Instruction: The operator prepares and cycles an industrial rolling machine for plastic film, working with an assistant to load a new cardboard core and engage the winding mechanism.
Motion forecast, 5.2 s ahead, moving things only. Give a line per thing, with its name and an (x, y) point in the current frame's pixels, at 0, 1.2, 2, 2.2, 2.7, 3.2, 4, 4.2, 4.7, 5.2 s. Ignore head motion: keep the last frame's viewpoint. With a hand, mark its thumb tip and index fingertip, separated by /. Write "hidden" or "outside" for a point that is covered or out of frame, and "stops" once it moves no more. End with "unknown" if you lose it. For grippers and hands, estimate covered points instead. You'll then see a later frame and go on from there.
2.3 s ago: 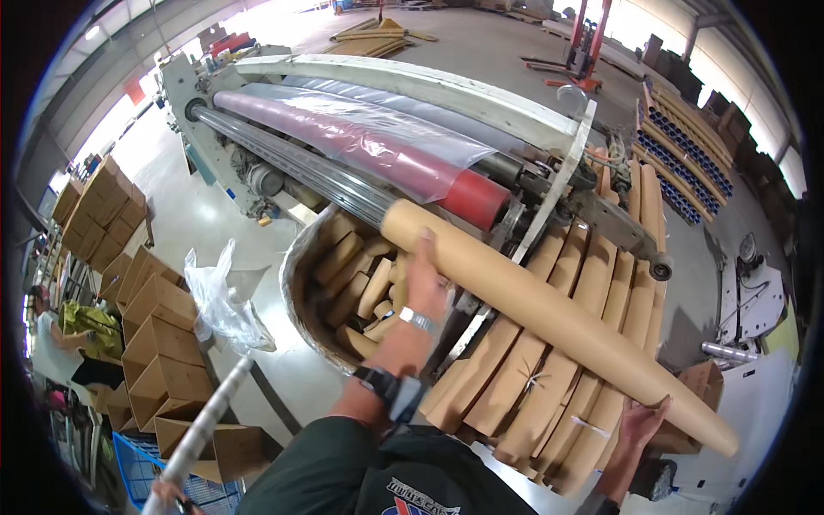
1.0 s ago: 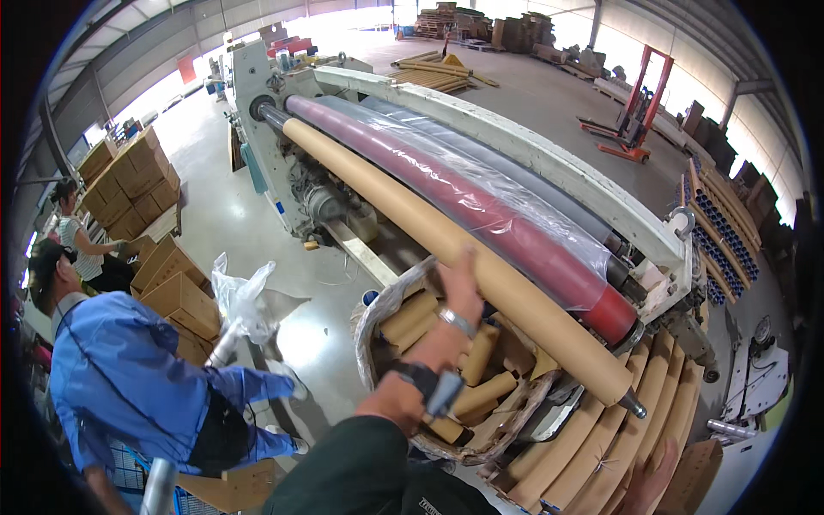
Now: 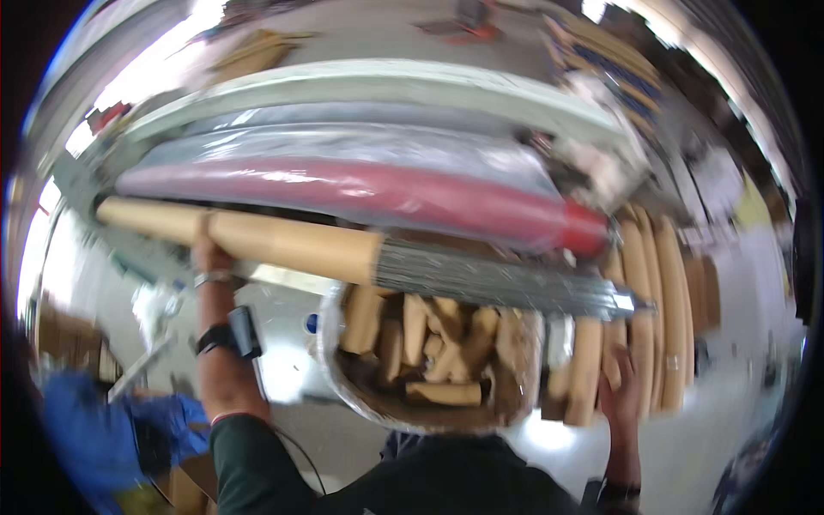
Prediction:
long cardboard tube: (225, 233) (255, 214) (206, 223) (220, 215) (214, 217) (205, 215) (198, 210) (201, 215) (219, 216) (233, 206)
short cardboard tube: hidden (447, 319) (644, 336) (655, 345) (638, 314) (629, 319) (624, 319) (630, 317) (481, 268) (478, 252)
left hand: (208, 213)/(220, 212) (425, 322)/(420, 318) (397, 227)/(380, 203) (392, 222)/(384, 209) (372, 220)/(367, 211) (346, 217)/(352, 209) (340, 216)/(344, 210) (348, 221)/(350, 214) (389, 220)/(369, 194) (352, 268)/(329, 237)
right hand: (606, 378)/(615, 353) (554, 430)/(565, 406) (655, 371)/(672, 333) (668, 369)/(680, 332) (646, 338)/(655, 294) (643, 338)/(654, 296) (636, 340)/(640, 293) (635, 338)/(641, 292) (468, 294)/(472, 246) (451, 284)/(455, 232)

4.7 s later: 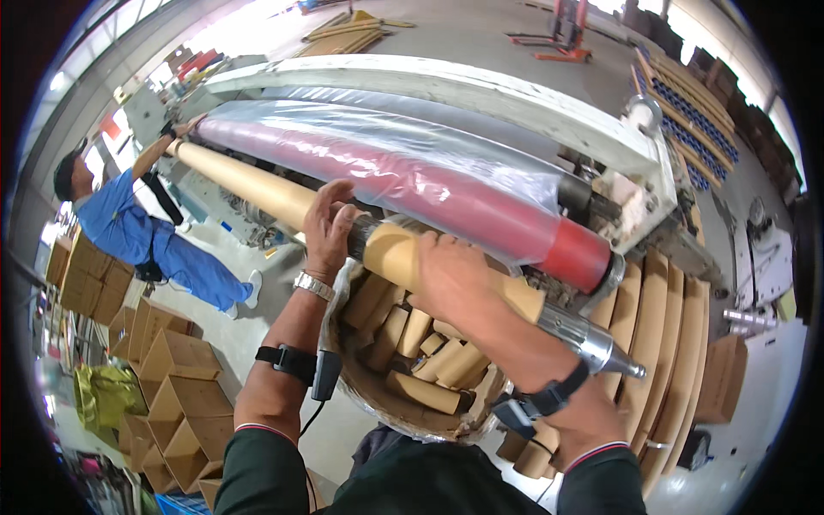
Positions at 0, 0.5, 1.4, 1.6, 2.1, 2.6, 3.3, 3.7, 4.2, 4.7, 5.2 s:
long cardboard tube: (247, 182) (263, 176) (263, 176) (263, 176) (263, 176) (222, 162) (212, 163) (221, 165) (216, 165) (259, 189) (294, 211)
short cardboard tube: (451, 274) (453, 259) (465, 263) (470, 261) (493, 280) (489, 293) (489, 293) (489, 293) (489, 293) (490, 299) (536, 329)
left hand: (353, 207)/(348, 183) (319, 243)/(308, 213) (291, 352)/(293, 340) (284, 372)/(284, 362) (264, 383)/(264, 378) (211, 309)/(211, 305) (210, 233)/(213, 230) (220, 207)/(225, 204) (213, 194)/(221, 190) (203, 165)/(215, 160) (215, 164)/(218, 158)
right hand: (421, 294)/(437, 248) (407, 279)/(422, 231) (378, 255)/(390, 213) (373, 263)/(392, 220) (396, 274)/(403, 218) (276, 208)/(276, 162) (238, 199)/(243, 159) (239, 189)/(248, 159) (231, 188)/(235, 161) (329, 258)/(336, 207) (423, 307)/(438, 253)

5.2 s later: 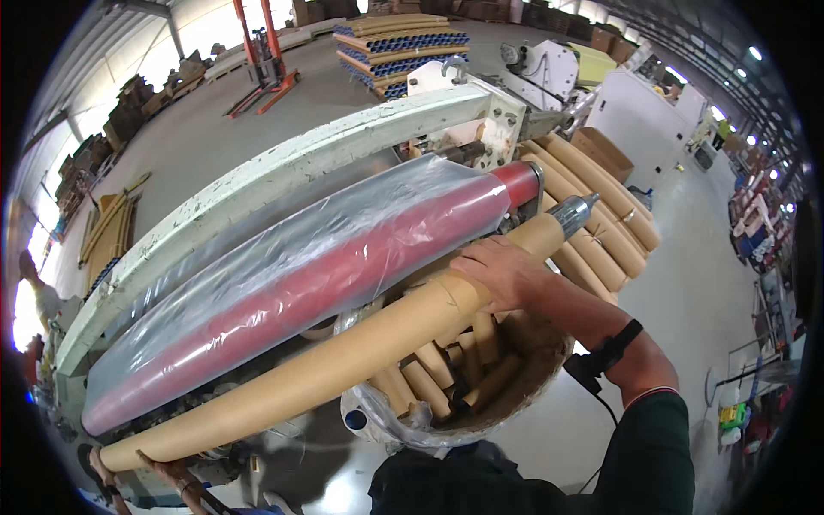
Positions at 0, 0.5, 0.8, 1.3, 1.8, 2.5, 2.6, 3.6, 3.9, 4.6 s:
long cardboard tube: (290, 389) (390, 315) (485, 264) (506, 248) (589, 186) (663, 181) (666, 184) (687, 304) (694, 280) (694, 266)
short cardboard tube: (515, 251) (640, 180) (634, 203) (622, 245) (633, 272) (654, 261) (653, 257) (623, 264) (639, 244) (645, 230)
left hand: (152, 441)/(145, 433) (301, 357)/(307, 340) (530, 269)/(516, 262) (490, 286)/(480, 244) (614, 189)/(599, 170) (693, 178)/(678, 153) (696, 180)/(681, 155) (686, 332)/(676, 302) (693, 310)/(681, 284) (692, 289)/(682, 261)
right hand: (483, 307)/(458, 265) (638, 190)/(637, 169) (647, 213)/(644, 196) (632, 250)/(619, 230) (657, 247)/(641, 239) (673, 235)/(658, 227) (672, 234)/(657, 225) (671, 263)/(648, 248) (691, 237)/(669, 225) (689, 220)/(672, 212)

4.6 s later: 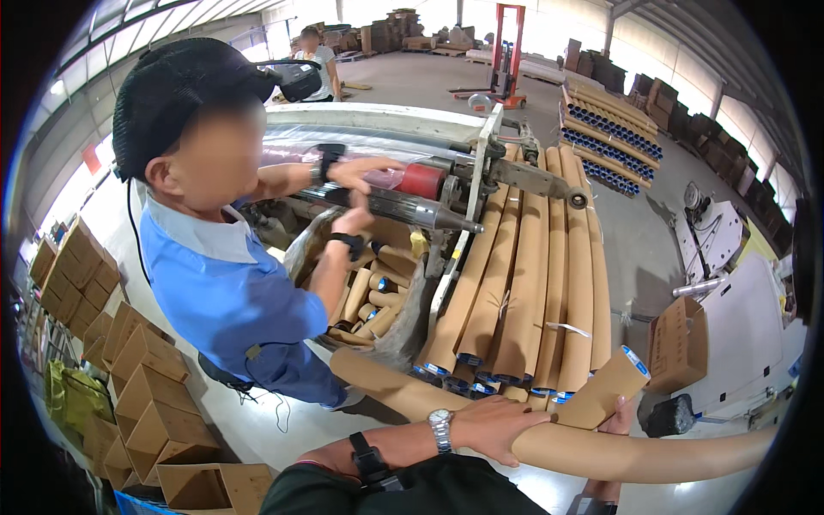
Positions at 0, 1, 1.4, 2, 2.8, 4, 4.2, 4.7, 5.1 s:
long cardboard tube: (554, 447) (623, 318) (605, 283) (575, 259) (545, 268) (365, 240) (380, 240) (312, 212) (272, 201)
short cardboard tube: (601, 394) (688, 348) (662, 327) (660, 413) (650, 459) (620, 383) (606, 368) (520, 298) (464, 273)
left hand: (511, 459)/(543, 416) (644, 353)/(651, 331) (634, 312)/(636, 289) (606, 275)/(602, 261) (577, 293)/(573, 276) (321, 212)/(318, 202) (326, 203)/(319, 196) (263, 174)/(271, 176) (234, 171)/(240, 171)
right hand: (621, 398)/(619, 374) (671, 352)/(670, 345) (667, 328)/(667, 322) (670, 362)/(679, 357) (667, 407)/(675, 404) (605, 332)/(626, 303) (582, 311)/(596, 277) (441, 248)/(444, 210) (358, 222)/(362, 188)

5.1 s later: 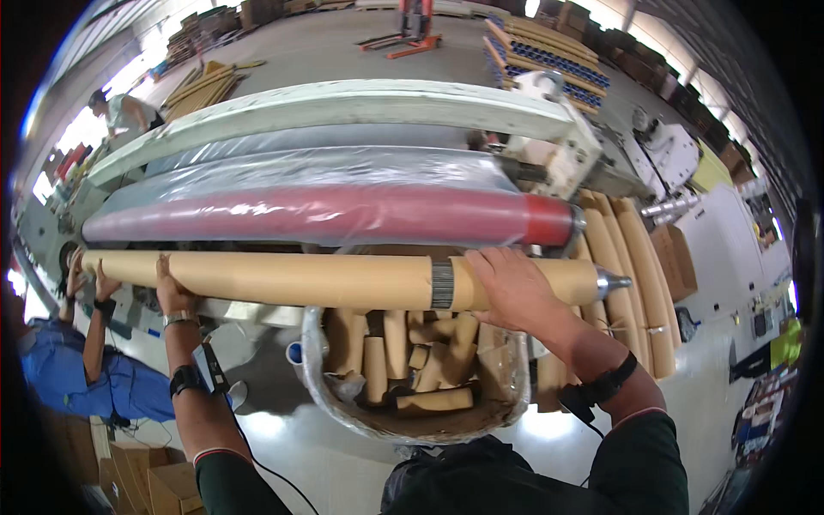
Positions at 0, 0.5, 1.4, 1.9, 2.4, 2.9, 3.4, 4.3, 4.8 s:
long cardboard tube: (245, 277) (221, 274) (289, 263) stops
short cardboard tube: (528, 283) (476, 281) (441, 272) stops
long striped roll of plastic film: hidden hidden (62, 314) (62, 314) (62, 314) (62, 314) (52, 291) hidden (32, 298)
left hand: (163, 255)/(173, 250) (146, 254)/(157, 254) (167, 337)/(171, 334) (138, 304)/(142, 303) (111, 293)/(113, 291) (66, 319)/(62, 321) (66, 305)/(51, 307) unknown
right hand: (484, 315)/(474, 258) (408, 310)/(401, 251) (337, 206)/(348, 168) (254, 198)/(267, 168) (134, 217)/(135, 192) (138, 216)/(147, 192) (141, 208)/(153, 195) (144, 327)/(152, 324) (118, 300)/(124, 298)

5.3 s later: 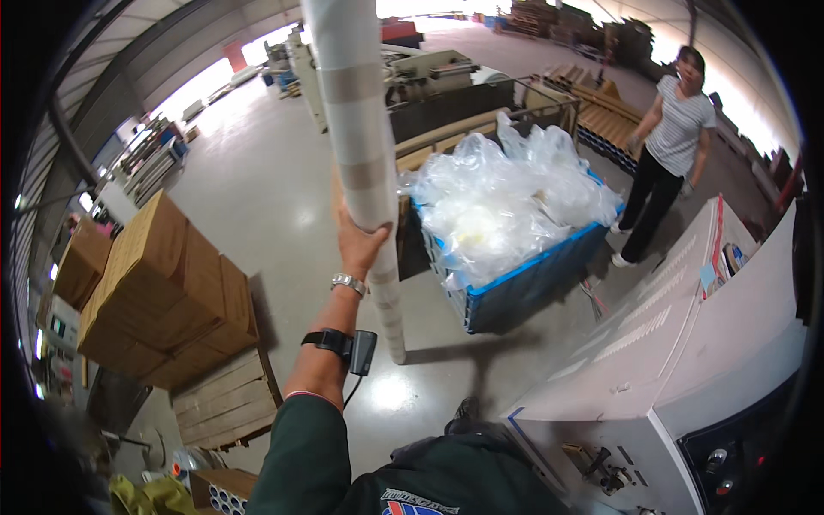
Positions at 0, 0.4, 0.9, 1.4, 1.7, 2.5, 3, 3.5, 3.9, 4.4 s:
long striped roll of plastic film: (371, 206) (405, 154) (412, 185) (419, 212) (422, 226) hidden hidden hidden hidden hidden
left hand: (387, 228)/(355, 203) (418, 175)/(395, 151) (422, 149)/(409, 130) (443, 263)/(437, 242) (490, 388)/(499, 361) (535, 482)/(551, 472) outside/(563, 503) outside (606, 509)/(606, 501) (635, 501)/(633, 491)
right hand: (548, 476)/(550, 472) (507, 497)/(514, 488) (423, 478)/(430, 474) (410, 479)/(414, 482) outside unknown

